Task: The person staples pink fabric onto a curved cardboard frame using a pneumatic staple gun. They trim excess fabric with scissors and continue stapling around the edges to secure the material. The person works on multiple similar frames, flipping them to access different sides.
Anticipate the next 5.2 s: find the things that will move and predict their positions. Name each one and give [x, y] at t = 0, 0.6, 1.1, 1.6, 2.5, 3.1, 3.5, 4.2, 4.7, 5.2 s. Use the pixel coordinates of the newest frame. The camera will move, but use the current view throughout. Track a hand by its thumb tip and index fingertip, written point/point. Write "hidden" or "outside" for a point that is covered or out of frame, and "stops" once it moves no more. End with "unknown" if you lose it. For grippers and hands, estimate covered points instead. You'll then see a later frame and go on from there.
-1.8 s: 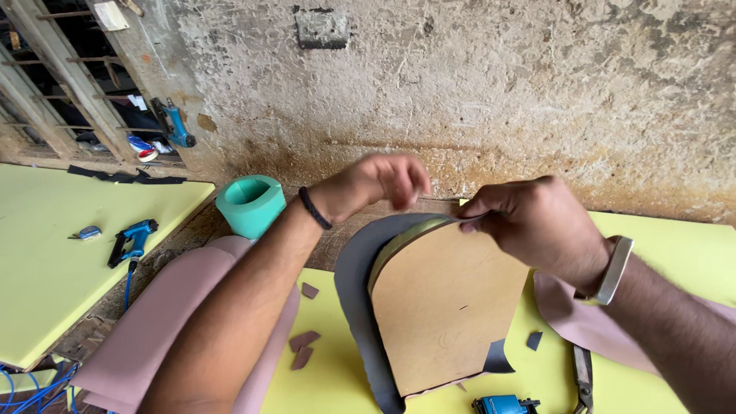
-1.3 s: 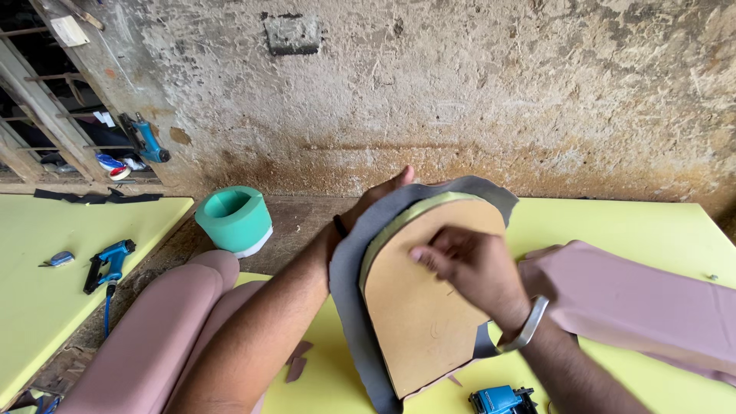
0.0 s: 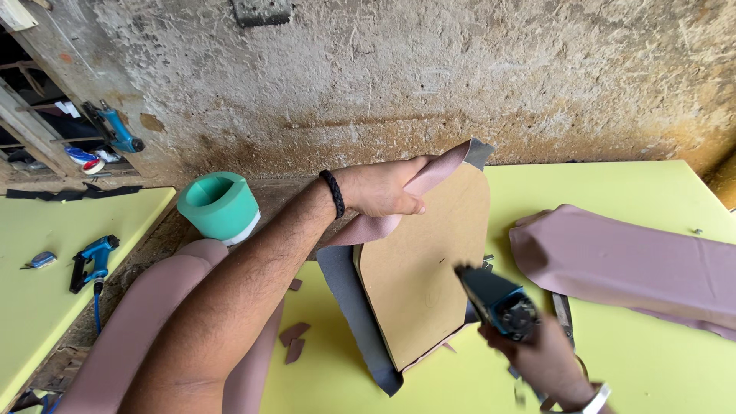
arched board with pink fabric cover: [416, 270] [412, 269] [397, 309] [443, 353] [417, 346] [421, 345] [427, 346] [433, 345] [433, 342] [423, 340]
blue pneumatic staple gun: [503, 308] [499, 248] [537, 375] [466, 365] [436, 368] [436, 368] [470, 375] [490, 379] [369, 367] [362, 374]
left hand: [421, 212]/[425, 166] [422, 221]/[435, 174] [299, 307]/[304, 305] outside [322, 377]/[343, 379] [350, 381]/[360, 394] [361, 393]/[366, 377] [367, 391]/[369, 377] [367, 390]/[364, 363] [362, 391]/[363, 365]
right hand: [488, 336]/[496, 328] [476, 274]/[484, 243] [523, 381]/[532, 378] [467, 397]/[461, 349] [343, 376]/[349, 399] [350, 392]/[357, 406] [465, 411]/[482, 354] outside/[505, 354] [376, 383]/[385, 382] [363, 391]/[376, 393]

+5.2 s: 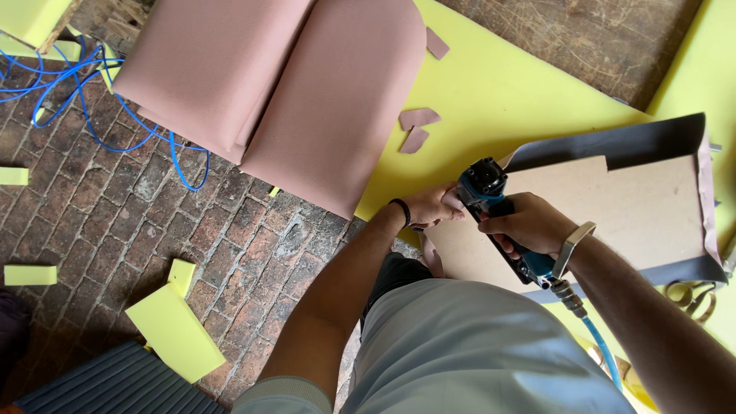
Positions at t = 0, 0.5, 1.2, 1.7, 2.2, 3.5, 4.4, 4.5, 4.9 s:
arched board with pink fabric cover: [577, 209] [554, 239] [545, 211] [536, 202] [525, 193] [543, 206] [547, 214] [544, 217] [566, 234]
blue pneumatic staple gun: [503, 219] [568, 226] [547, 212] [547, 212] [547, 212] [536, 203] [569, 204] [577, 215] [580, 248]
left hand: [466, 218]/[471, 188] [467, 177]/[465, 148] [412, 244]/[405, 243] [390, 227]/[391, 204] [385, 197]/[406, 180] [447, 209]/[411, 195] [396, 204]/[405, 192] [378, 203]/[396, 189] [443, 179]/[422, 176]
right hand: [482, 227]/[494, 236] [549, 254]/[579, 204] [412, 254]/[427, 241] [414, 218]/[432, 224] [425, 215]/[442, 222] [529, 224]/[535, 206] [554, 225]/[561, 195] [567, 238]/[571, 202] [560, 278]/[586, 237]

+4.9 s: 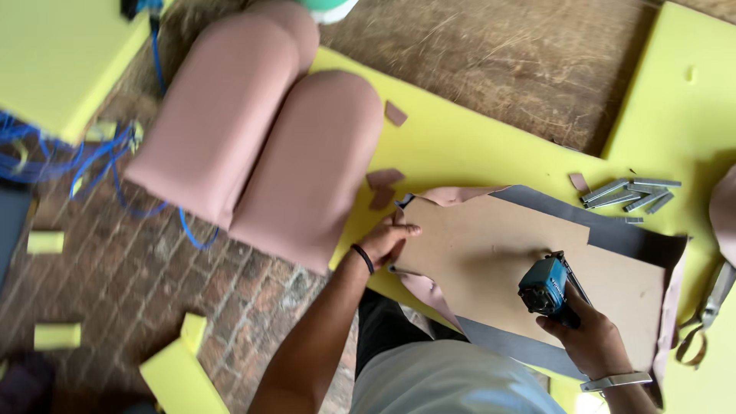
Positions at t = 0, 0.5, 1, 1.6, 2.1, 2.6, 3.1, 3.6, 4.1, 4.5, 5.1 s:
arched board with pink fabric cover: [541, 276] [550, 295] [547, 296] [543, 294] [540, 291] [550, 290] [547, 286] [552, 288] [552, 289] stops
blue pneumatic staple gun: [552, 290] [526, 302] [529, 297] [487, 265] [514, 303] [530, 267] [512, 250] [529, 295] [528, 272] [507, 267] [519, 301]
left hand: [419, 229]/[401, 227] [441, 213]/[470, 222] [456, 254]/[462, 253] [456, 274]/[466, 246] [459, 229]/[466, 238] [469, 251]/[477, 221] [475, 248]/[484, 218] [467, 229]/[484, 232] [468, 256]/[476, 225] [468, 259]/[480, 236] [471, 245]/[472, 229]
right hand: [541, 321]/[562, 278] [514, 323]/[533, 316] [523, 318]/[542, 316] [485, 292]/[512, 291] [504, 328]/[523, 331] [515, 290]/[542, 288] [500, 274]/[530, 266] [518, 320]/[539, 319] [514, 298]/[537, 284] [499, 291]/[526, 291] [508, 324]/[534, 339]

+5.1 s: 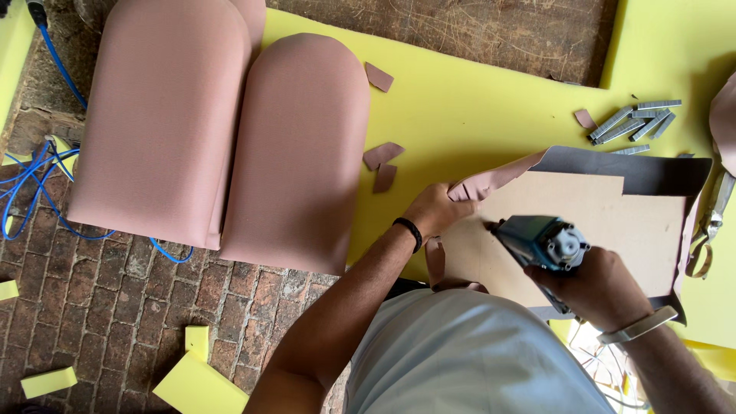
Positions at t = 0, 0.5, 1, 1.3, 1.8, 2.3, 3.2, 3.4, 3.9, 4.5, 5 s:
arched board with pink fabric cover: [567, 233] [570, 231] [571, 231] [565, 232] [565, 228] [564, 230] [563, 231] [564, 226] [561, 228] [558, 223] [564, 218]
blue pneumatic staple gun: [541, 248] [528, 209] [539, 235] [532, 251] [532, 241] [495, 219] [511, 206] [500, 205] [502, 208] [514, 200] [518, 223]
left hand: [480, 200]/[475, 181] [478, 210]/[474, 191] [434, 183]/[466, 184] [437, 197]/[449, 214] [455, 220]/[451, 185] [471, 211]/[462, 175] [457, 215]/[455, 174] [459, 222]/[451, 171] [460, 225]/[457, 173] [449, 189]/[458, 173] [453, 182]/[452, 175]
right hand: [529, 272]/[555, 280] [516, 233]/[547, 243] [530, 264]/[552, 262] [524, 272]/[536, 258] [528, 261]/[543, 253] [508, 245]/[525, 233] [520, 236]/[543, 224] [510, 232]/[524, 217] [520, 231]/[535, 221] [520, 225]/[534, 214] [524, 247]/[549, 254]

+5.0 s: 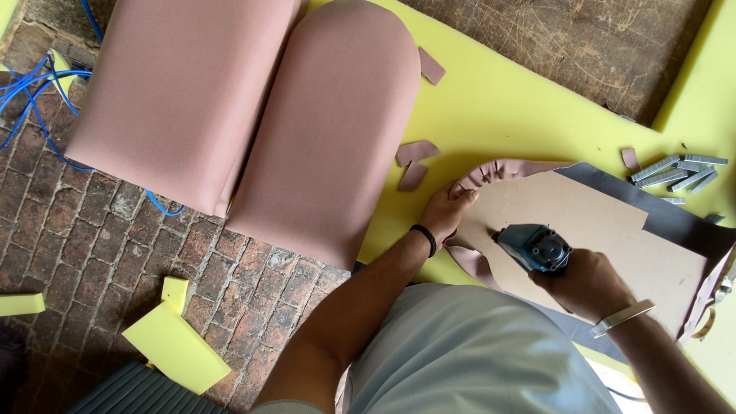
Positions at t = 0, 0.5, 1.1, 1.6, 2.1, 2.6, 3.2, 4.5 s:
blue pneumatic staple gun: [534, 251] [511, 189] [566, 230] [567, 246] [567, 246] [563, 240] [514, 187] [574, 222]
left hand: [476, 195]/[474, 186] [478, 193]/[475, 172] [454, 179]/[466, 193] [447, 178]/[459, 199] [457, 189]/[466, 198] [467, 201]/[464, 184] [476, 191]/[475, 172] [477, 211]/[476, 181]
right hand: [534, 276]/[557, 288] [511, 212]/[523, 203] [547, 260]/[575, 218] [459, 186]/[456, 193] [462, 196]/[461, 202] [536, 266]/[578, 228] [510, 203]/[523, 196] [552, 238]/[576, 233]

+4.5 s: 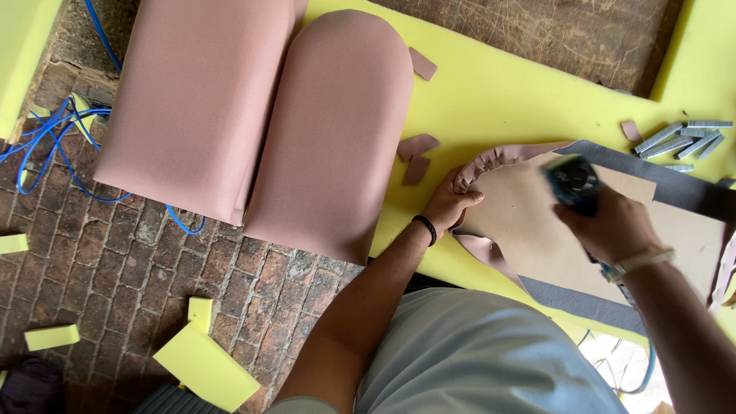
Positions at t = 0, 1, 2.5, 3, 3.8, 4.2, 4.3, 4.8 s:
arched board with pink fabric cover: [592, 236] [585, 224] [593, 214] [597, 213] [593, 210] [592, 208] [587, 212] [587, 217]
blue pneumatic staple gun: [577, 195] [605, 214] [595, 194] [487, 159] [571, 158] [583, 194] stops
left hand: [480, 196]/[477, 168] [421, 179]/[447, 168] [449, 170]/[425, 152] [459, 168]/[431, 157] [423, 178]/[450, 158] [416, 181]/[448, 164] [417, 180]/[443, 166] [447, 197]/[442, 169]
right hand: [558, 214]/[582, 207] [446, 213]/[448, 214] [576, 228]/[618, 184] [491, 180]/[493, 158] [560, 189]/[576, 139] [466, 214]/[470, 191] [449, 199]/[451, 187] [451, 197]/[463, 174]

